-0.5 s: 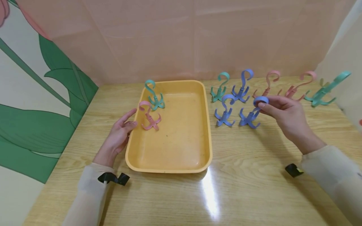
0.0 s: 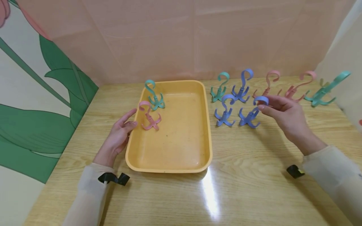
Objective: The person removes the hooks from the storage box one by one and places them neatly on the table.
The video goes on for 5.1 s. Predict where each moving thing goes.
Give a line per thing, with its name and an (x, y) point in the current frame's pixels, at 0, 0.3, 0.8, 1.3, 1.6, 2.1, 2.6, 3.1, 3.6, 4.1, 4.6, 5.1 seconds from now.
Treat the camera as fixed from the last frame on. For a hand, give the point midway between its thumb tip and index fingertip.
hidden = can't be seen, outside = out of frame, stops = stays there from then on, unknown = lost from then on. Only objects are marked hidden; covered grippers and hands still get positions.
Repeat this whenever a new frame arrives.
right hand: (267, 103) (270, 101) (275, 92) (239, 93) (209, 91) (175, 90) (159, 95) (152, 99) (152, 105) (152, 106) (153, 103) (154, 100)

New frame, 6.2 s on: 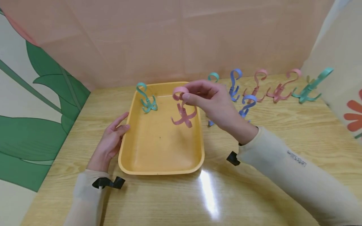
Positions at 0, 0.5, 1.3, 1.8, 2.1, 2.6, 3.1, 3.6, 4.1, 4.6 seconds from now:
pink plastic hook: (183, 109) (207, 118) (251, 124) (268, 121) (270, 116) (270, 113) (267, 113) stops
right hand: (189, 93) (216, 103) (267, 110) (285, 106) (289, 101) (290, 97) (288, 97) (289, 99) (295, 90) (273, 91)

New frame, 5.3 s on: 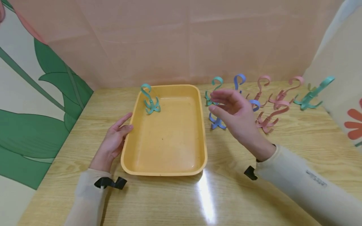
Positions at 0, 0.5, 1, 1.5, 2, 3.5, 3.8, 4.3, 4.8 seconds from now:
green plastic hook: (150, 100) (150, 100) (150, 100) (150, 100) (150, 100) (151, 101) (151, 101) (156, 105) (167, 112)
right hand: (219, 100) (183, 94) (166, 88) (157, 89) (156, 86) (153, 89) (153, 88) (157, 93) (171, 99)

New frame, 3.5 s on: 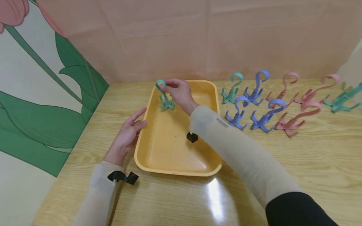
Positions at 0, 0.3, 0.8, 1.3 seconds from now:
green plastic hook: (165, 97) (165, 97) (170, 102) (182, 110)
right hand: (168, 85) (168, 84) (172, 90) (187, 97)

